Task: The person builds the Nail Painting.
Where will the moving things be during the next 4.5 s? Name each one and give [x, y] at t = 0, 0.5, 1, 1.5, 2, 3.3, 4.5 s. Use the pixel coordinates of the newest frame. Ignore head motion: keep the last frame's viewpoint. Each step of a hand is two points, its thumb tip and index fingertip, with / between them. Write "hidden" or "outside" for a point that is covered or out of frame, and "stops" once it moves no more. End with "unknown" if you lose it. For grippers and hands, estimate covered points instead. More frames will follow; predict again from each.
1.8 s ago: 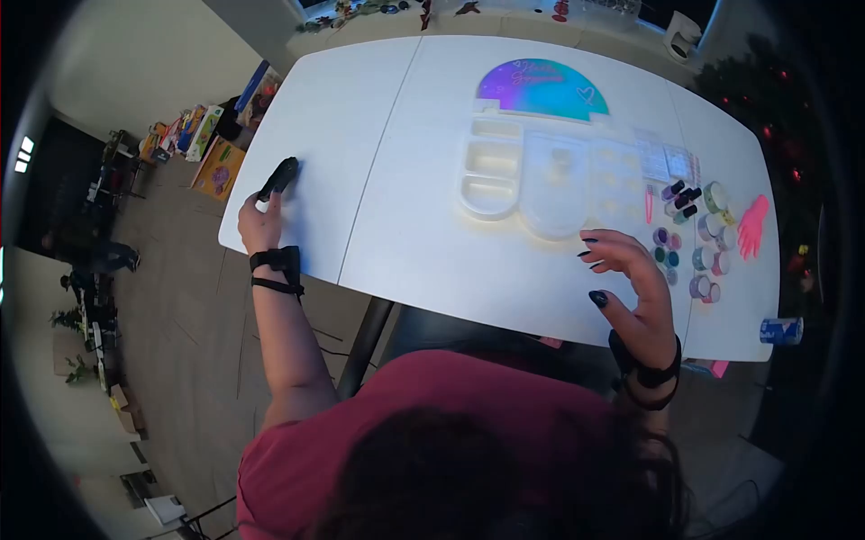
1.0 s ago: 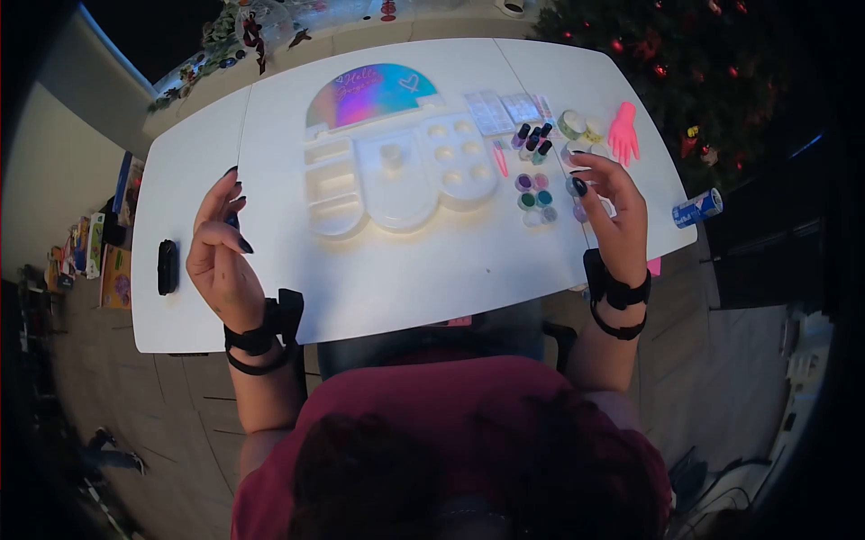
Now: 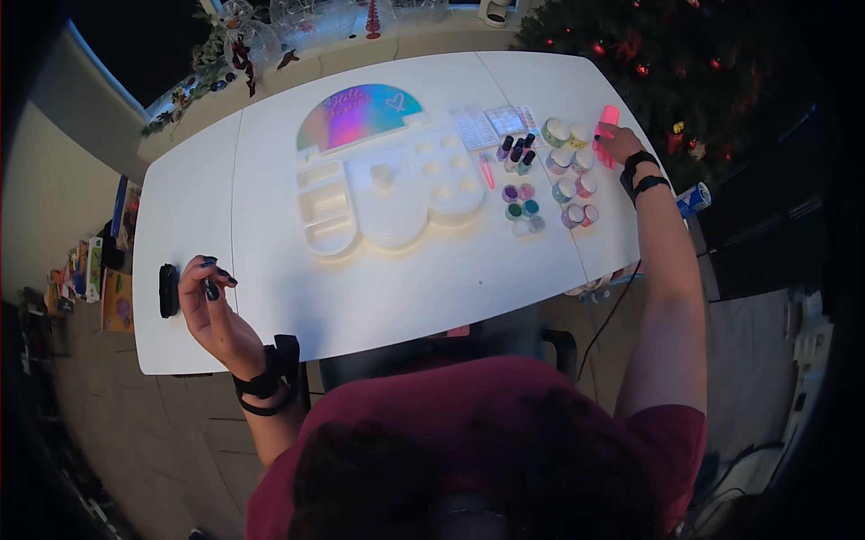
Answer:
pink practice hand: [605, 132] [612, 135] [482, 123] [379, 161] stops
left hand: [210, 285]/[205, 264] [245, 254]/[259, 227] [311, 185]/[324, 170] [321, 196]/[337, 188] [337, 209]/[346, 195] [349, 211]/[353, 196] [351, 212]/[356, 197]
right hand: [600, 138]/[602, 119] [599, 140]/[605, 117] [517, 113]/[459, 76] [377, 188]/[380, 136] [363, 202]/[370, 152] [374, 202]/[376, 153] [373, 205]/[376, 163]

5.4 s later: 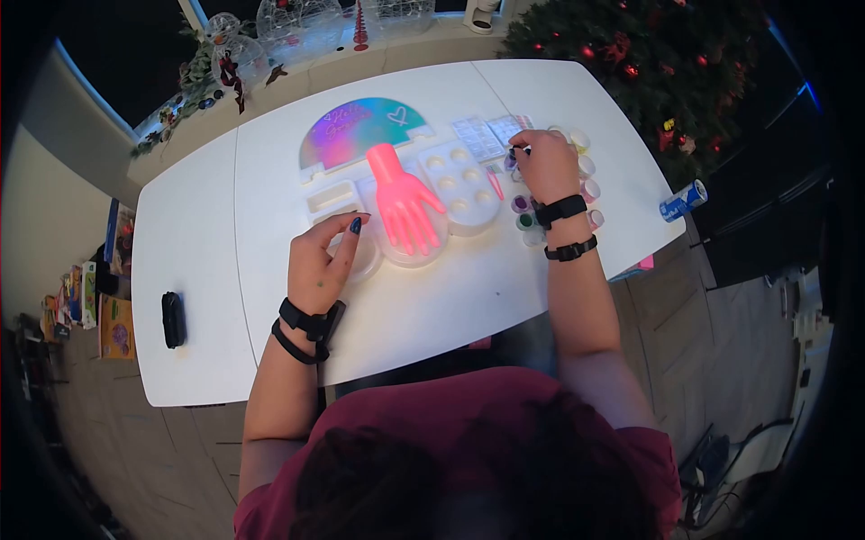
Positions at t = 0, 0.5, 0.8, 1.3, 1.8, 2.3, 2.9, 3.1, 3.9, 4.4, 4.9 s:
purple nail polish bottle: [515, 154] [397, 246] [319, 200] [312, 196] stops
magenta nail polish bottle: [523, 158] [523, 158] [523, 158] [523, 158] [520, 150] [394, 172] [321, 191] stops
pink nail polish bottle: [532, 152] [532, 152] hidden hidden hidden hidden [538, 140] [507, 135] [335, 182] [334, 190] [334, 190]
left hand: [357, 229]/[361, 213] [393, 253]/[391, 218] [328, 209]/[324, 187] [309, 206]/[301, 187] [335, 198]/[317, 157] [393, 193]/[386, 171] [317, 196]/[310, 178] [329, 199]/[318, 176] [338, 185]/[325, 174] [340, 195]/[321, 178] [396, 236]/[390, 203]
right hand: [520, 152]/[516, 142] [404, 246]/[404, 231] [529, 140]/[518, 129] [538, 143]/[519, 142] [530, 145]/[516, 138] [504, 130]/[489, 116] [550, 140]/[537, 129] [528, 135]/[515, 120] [521, 212]/[515, 178] [548, 159]/[539, 139] [526, 169]/[515, 158]

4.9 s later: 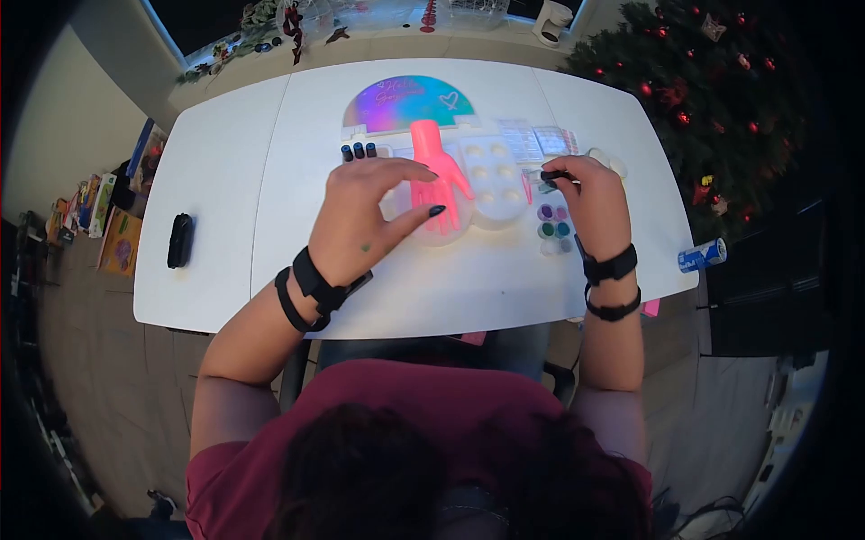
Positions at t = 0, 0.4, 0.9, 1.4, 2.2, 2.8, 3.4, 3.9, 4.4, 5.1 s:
pale blue nail polish bottle: [549, 177] [434, 212] [354, 179] [350, 181] stops
green nail polish bottle: [556, 180] [447, 217] [382, 190] [372, 194] [359, 178] hidden hidden [360, 178] stops
left hand: [422, 207]/[424, 173] [414, 226]/[417, 200] [348, 186]/[345, 168] [347, 188]/[343, 166] [347, 189]/[346, 162] [346, 190]/[346, 165] [349, 193]/[344, 164] [349, 199]/[346, 163] [344, 200]/[340, 164] [337, 189]/[332, 164]
right hand: [561, 178]/[553, 164] [453, 215]/[450, 184] [399, 171]/[387, 169] [385, 193]/[378, 189] [373, 163]/[367, 155] [369, 164]/[370, 163] [367, 167]/[367, 165] [369, 170]/[372, 155] [552, 175]/[560, 160] [584, 216]/[586, 204]

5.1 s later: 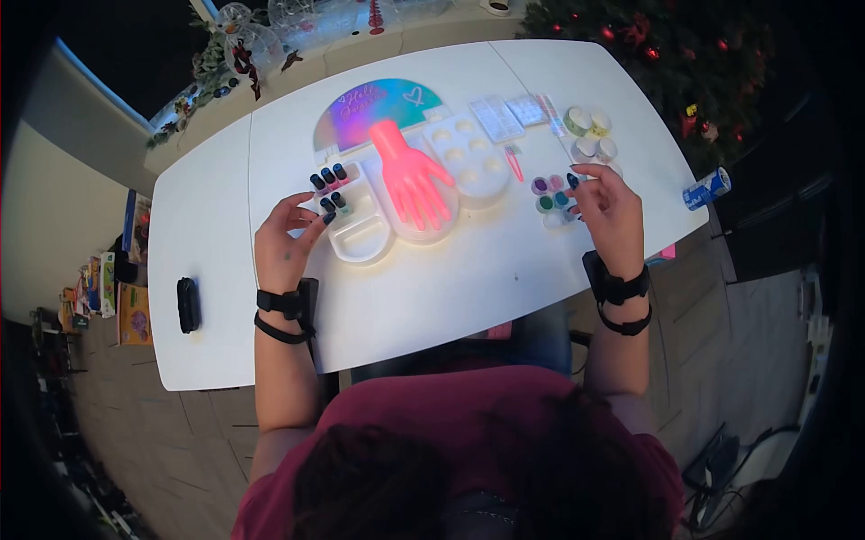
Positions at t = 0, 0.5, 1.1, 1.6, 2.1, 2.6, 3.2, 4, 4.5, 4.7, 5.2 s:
clear box of false nails: [526, 111] [523, 108] [437, 100] [354, 214] [347, 220] stops
small pink nail tool: [515, 165] [515, 165] [515, 165] [515, 165] [515, 165] [517, 152] [481, 114] [408, 137] [363, 153] [346, 160] [346, 160]
left hand: [322, 218]/[310, 194] [304, 207]/[303, 192] [309, 201]/[306, 191] [343, 223]/[335, 210] [349, 235]/[338, 202] [350, 225]/[332, 207] [345, 232]/[325, 216] [289, 194]/[288, 189] [279, 198]/[286, 190] [281, 197]/[292, 192] [330, 222]/[320, 202]
right hand: [578, 182]/[578, 169] [539, 116]/[510, 90] [464, 96]/[453, 81] [449, 84]/[445, 64] [511, 141]/[491, 122] [518, 150]/[520, 137] [483, 106]/[488, 107] [351, 159]/[359, 157] [338, 140]/[345, 133] [432, 61]/[432, 50] [559, 126]/[533, 83]

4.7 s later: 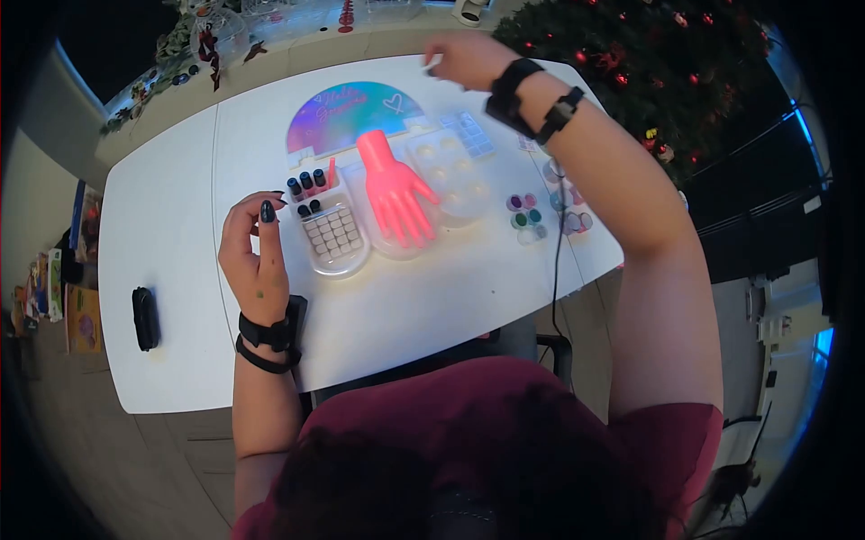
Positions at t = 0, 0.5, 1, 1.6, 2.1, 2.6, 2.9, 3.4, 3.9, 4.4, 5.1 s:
nail sticker sheet: [520, 123] [520, 125] [488, 90] [340, 207] [357, 189] stops
purple glitter pot: [515, 202] [515, 202] [515, 202] [515, 202] [515, 202] [515, 202] [516, 201] [436, 143] [424, 148] stops
pink glitter pot: [528, 200] [528, 200] [528, 200] [528, 200] [528, 200] [528, 200] hidden hidden hidden [532, 203] [453, 139]
left hand: [267, 206]/[277, 199] [315, 234]/[307, 212] [342, 258]/[317, 230] [332, 259]/[314, 236] [322, 243]/[310, 223] [312, 234]/[303, 212] [314, 222]/[299, 197] [310, 231]/[305, 217] [290, 224]/[286, 216] [296, 226]/[294, 219] [290, 226]/[287, 217]
right hand: [429, 72]/[429, 61] [532, 145]/[510, 101] [501, 63]/[496, 55] [351, 172]/[357, 164] [511, 126]/[527, 112] [559, 159]/[565, 145] [525, 198]/[519, 183] [447, 144]/[441, 132] [435, 141]/[421, 138] [536, 201]/[522, 193] [455, 137]/[450, 134]

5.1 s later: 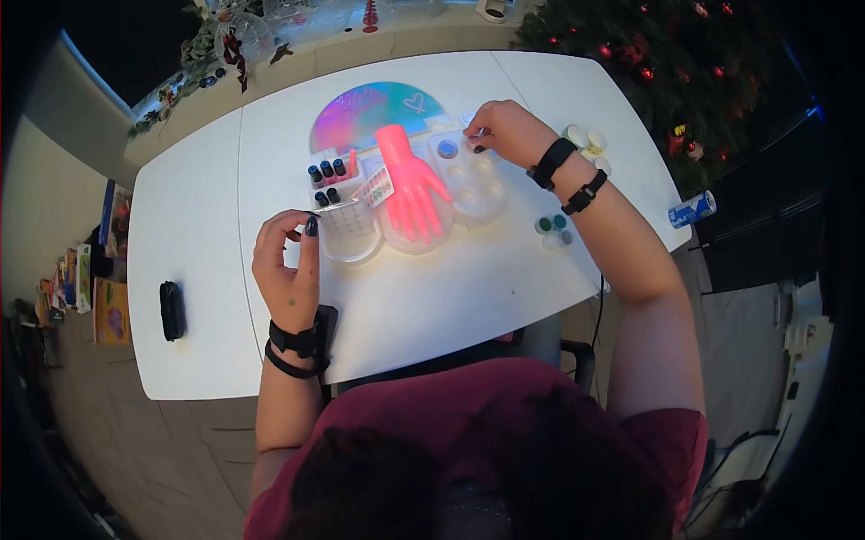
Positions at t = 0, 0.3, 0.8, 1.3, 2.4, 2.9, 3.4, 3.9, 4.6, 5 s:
green glitter pot: [545, 225] [545, 225] [545, 225] [534, 198] [455, 168] stops
teal glitter pot: [560, 221] [560, 221] [560, 221] [548, 200] [481, 161] stops
white glitter pot: [551, 242] [551, 242] [551, 242] [551, 242] [551, 242] [550, 242] [471, 197] stops
silver glitter pot: [566, 238] [566, 238] [566, 238] [566, 238] [566, 238] [566, 238] [566, 238] [566, 238] [509, 189] [491, 188]
right hand: [476, 136]/[472, 133] [477, 143]/[471, 139] [551, 224]/[541, 203] [542, 208]/[531, 189] [485, 164]/[470, 147] [559, 246]/[551, 231] [485, 200]/[479, 185] [482, 204]/[475, 194] [519, 198]/[510, 175] [504, 196]/[495, 182]

